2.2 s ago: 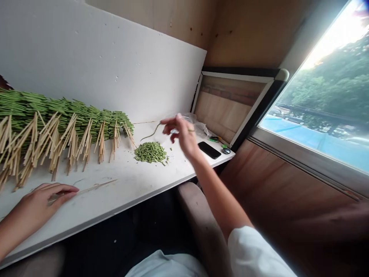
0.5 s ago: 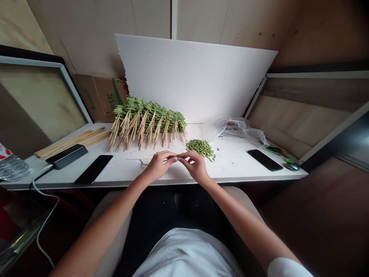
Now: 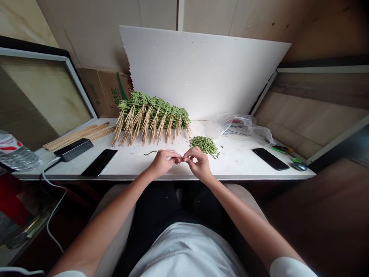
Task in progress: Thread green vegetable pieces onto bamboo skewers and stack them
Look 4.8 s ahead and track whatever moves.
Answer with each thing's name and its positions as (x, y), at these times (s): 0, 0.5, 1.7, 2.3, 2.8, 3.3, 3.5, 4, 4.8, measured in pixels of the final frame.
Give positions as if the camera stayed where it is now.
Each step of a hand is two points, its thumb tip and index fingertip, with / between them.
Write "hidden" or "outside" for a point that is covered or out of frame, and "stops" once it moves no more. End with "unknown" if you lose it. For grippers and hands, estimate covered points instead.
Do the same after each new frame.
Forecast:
long green vegetable stalk: (160, 152) (155, 155) (164, 160) (161, 159) (171, 154) (171, 158) (171, 160) (169, 158) (177, 154)
left hand: (179, 158)/(182, 162) (177, 156)/(180, 147) (178, 158)/(182, 162) (178, 157)/(180, 151) (178, 155)/(179, 151) (177, 157)/(181, 160) (175, 159)/(180, 164) (175, 155)/(180, 156) (178, 156)/(179, 156)
right hand: (182, 156)/(183, 159) (185, 157)/(186, 155) (184, 157)/(185, 158) (189, 150)/(187, 156) (184, 152)/(184, 150) (182, 156)/(180, 156) (184, 156)/(180, 160) (190, 153)/(192, 159) (184, 154)/(182, 153)

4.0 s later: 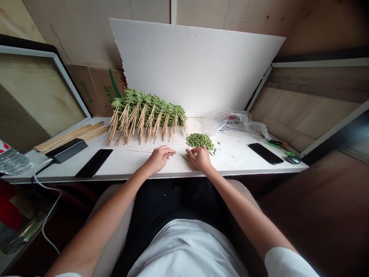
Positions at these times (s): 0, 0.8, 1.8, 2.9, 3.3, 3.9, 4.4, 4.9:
long green vegetable stalk: (165, 156) (174, 152) (168, 156) (176, 152) (172, 158) (169, 156) (176, 153) (176, 156)
left hand: (171, 152)/(177, 154) (175, 154)/(175, 153) (174, 154)/(176, 156) (177, 154)/(177, 152) (180, 157)/(180, 161) (178, 154)/(179, 156) (179, 153)/(179, 145) (178, 155)/(180, 159)
right hand: (187, 150)/(189, 156) (180, 152)/(179, 151) (189, 151)/(191, 155) (180, 154)/(179, 151) (180, 156)/(180, 157) (188, 150)/(191, 155) (179, 154)/(179, 150) (179, 154)/(179, 156)

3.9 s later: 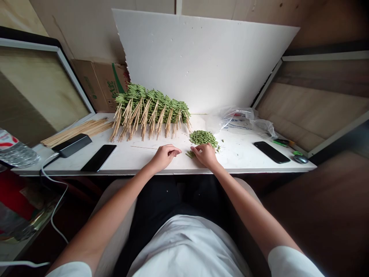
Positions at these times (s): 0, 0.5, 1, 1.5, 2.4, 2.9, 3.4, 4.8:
long green vegetable stalk: (172, 152) (180, 150) (179, 152) (172, 151) (179, 150) hidden hidden hidden
bamboo skewer: (145, 147) (145, 147) (145, 147) (145, 147) (145, 147) (145, 147) (145, 147) (183, 135)
short green vegetable piece: hidden hidden hidden hidden hidden hidden (199, 143) (203, 132)
left hand: (181, 151)/(182, 153) (182, 150)/(183, 142) (182, 151)/(183, 156) (177, 143)/(176, 147) (182, 150)/(181, 149) (181, 150)/(178, 151) (178, 149)/(176, 147) (167, 142)/(168, 141)
right hand: (192, 147)/(194, 152) (183, 151)/(183, 147) (183, 151)/(183, 153) (190, 148)/(192, 149) (181, 152)/(181, 151) (186, 147)/(187, 151) (196, 145)/(197, 143) (206, 131)/(203, 131)

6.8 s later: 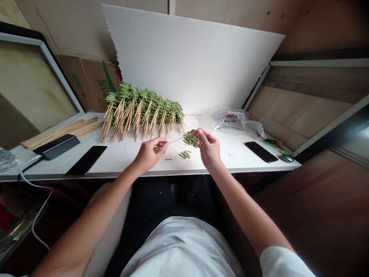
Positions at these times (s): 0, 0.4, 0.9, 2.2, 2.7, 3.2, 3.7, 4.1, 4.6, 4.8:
short green vegetable piece: (198, 132) (200, 130) (195, 143) (198, 135) (199, 130) (198, 130) (198, 132) (200, 128) (198, 131) (186, 138)
right hand: (199, 130)/(197, 131) (200, 130)/(200, 129) (193, 142)/(195, 142) (196, 135)/(195, 135) (200, 131)/(197, 131) (200, 131)/(197, 132) (199, 131)/(196, 133) (200, 130)/(199, 129) (196, 133)/(194, 134) (189, 137)/(188, 138)

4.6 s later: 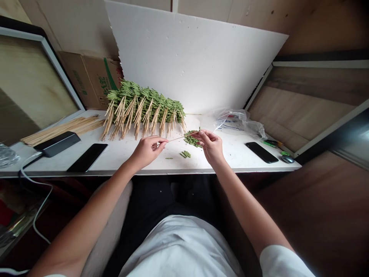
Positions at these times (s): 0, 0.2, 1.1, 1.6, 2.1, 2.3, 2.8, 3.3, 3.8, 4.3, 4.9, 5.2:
short green vegetable piece: (199, 130) (188, 137) (198, 128) (203, 126) (204, 126) (204, 127) (204, 126) (202, 128) (179, 142) (175, 135) (175, 136) (177, 137)
short green vegetable piece: hidden hidden hidden hidden hidden hidden hidden hidden hidden hidden (195, 141) (203, 128)
right hand: (198, 132)/(196, 134) (190, 137)/(189, 137) (198, 132)/(197, 131) (204, 129)/(201, 129) (203, 129)/(203, 129) (203, 129)/(203, 129) (204, 129)/(202, 128) (201, 131)/(199, 131) (184, 141)/(182, 142) (186, 151)/(189, 152) (194, 138)/(193, 140) (203, 130)/(200, 131)

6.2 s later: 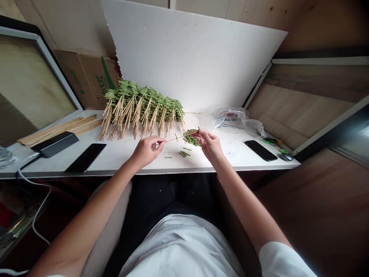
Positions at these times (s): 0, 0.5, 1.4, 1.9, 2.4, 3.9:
bamboo skewer: (180, 138) (182, 138) (180, 129) (178, 131) (178, 131) (183, 136)
short green vegetable piece: (198, 130) (192, 136) (177, 130) (175, 132) (175, 132) (182, 136)
short green vegetable piece: (187, 149) (187, 149) (187, 149) (186, 150) (193, 137) (202, 123)
right hand: (199, 130)/(197, 131) (195, 132)/(194, 134) (188, 138)/(188, 138) (186, 148)/(185, 149) (192, 134)/(191, 133) (204, 126)/(203, 127)

